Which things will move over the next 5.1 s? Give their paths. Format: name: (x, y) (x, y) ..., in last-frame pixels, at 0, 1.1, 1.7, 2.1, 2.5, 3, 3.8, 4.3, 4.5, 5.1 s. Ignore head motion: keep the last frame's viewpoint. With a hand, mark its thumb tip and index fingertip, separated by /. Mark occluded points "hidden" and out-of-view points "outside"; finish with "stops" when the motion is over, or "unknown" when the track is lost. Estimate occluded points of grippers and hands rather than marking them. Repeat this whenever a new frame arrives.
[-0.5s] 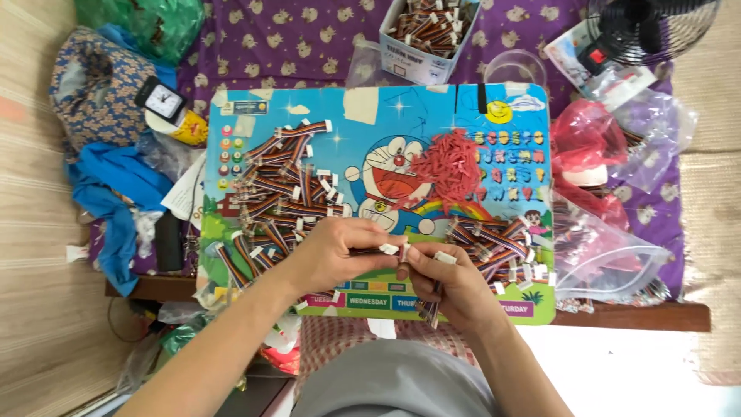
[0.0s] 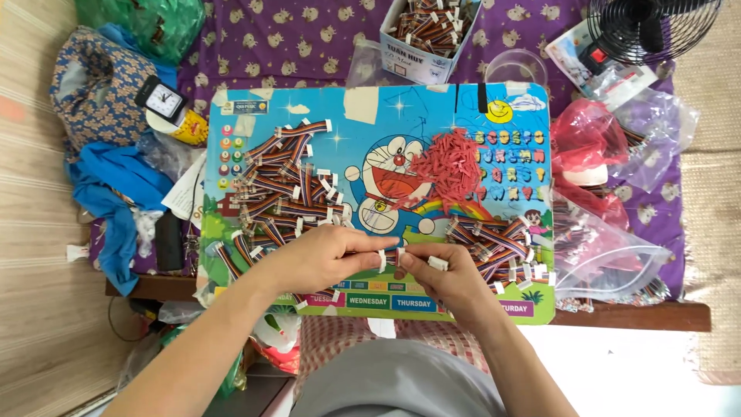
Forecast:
bunch of multicolored ribbon cables: (439, 281) (439, 282) (440, 275) (443, 273) (441, 276) (446, 283) (448, 293) stops
ribbon cable with white connector: hidden (316, 234) (382, 247) (391, 251) (392, 254) hidden hidden hidden hidden hidden
ribbon cable with white connector: hidden hidden (384, 182) (383, 193) (385, 205) (388, 225) (383, 252) (380, 254) (382, 257) (385, 263)
ribbon cable with white connector: (366, 257) (344, 248) hidden hidden hidden hidden hidden hidden hidden hidden
left hand: (384, 259)/(398, 245) (334, 239)/(320, 251) (393, 192)/(388, 185) (386, 202)/(386, 193) (396, 231)/(416, 227) (412, 246)/(409, 229) (401, 259)/(410, 245) (408, 269)/(409, 250) (402, 258)/(412, 246) (407, 275)/(415, 263)
right hand: (402, 259)/(395, 256) (417, 242)/(414, 238) (409, 256)/(403, 243) (413, 237)/(410, 234) (415, 235)/(409, 239) (413, 251)/(409, 243) (412, 254)/(410, 258) (418, 258)/(413, 256) (415, 265)/(411, 260) (405, 265)/(400, 260)

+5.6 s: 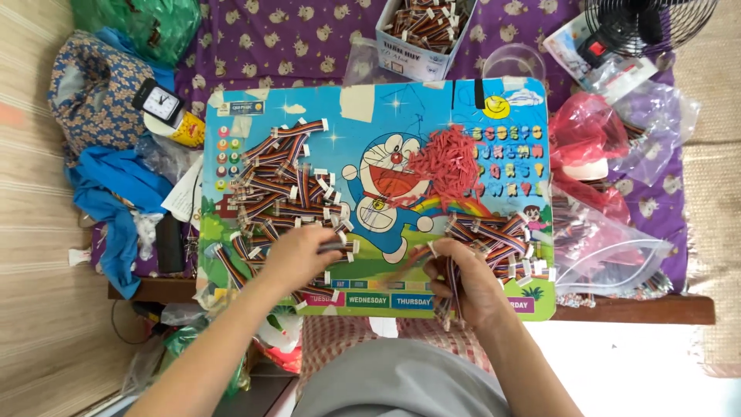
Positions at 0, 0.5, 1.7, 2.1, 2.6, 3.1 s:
bunch of multicolored ribbon cables: (452, 287) (453, 286) (437, 293) (442, 283) (434, 295) (464, 267)
ribbon cable with white connector: (399, 268) (400, 255) (390, 250) (411, 248) hidden hidden
ribbon cable with white connector: hidden (351, 224) (371, 256) (359, 262) (321, 238) hidden
left hand: (343, 253)/(333, 258) (367, 229)/(372, 231) (386, 257)/(401, 248) (377, 269)/(385, 241) (324, 244)/(327, 223) (460, 278)/(457, 273)
right hand: (433, 245)/(430, 249) (420, 253)/(421, 258) (406, 247)/(409, 262) (432, 233)/(434, 243) (432, 254)/(428, 258) (481, 237)/(487, 232)

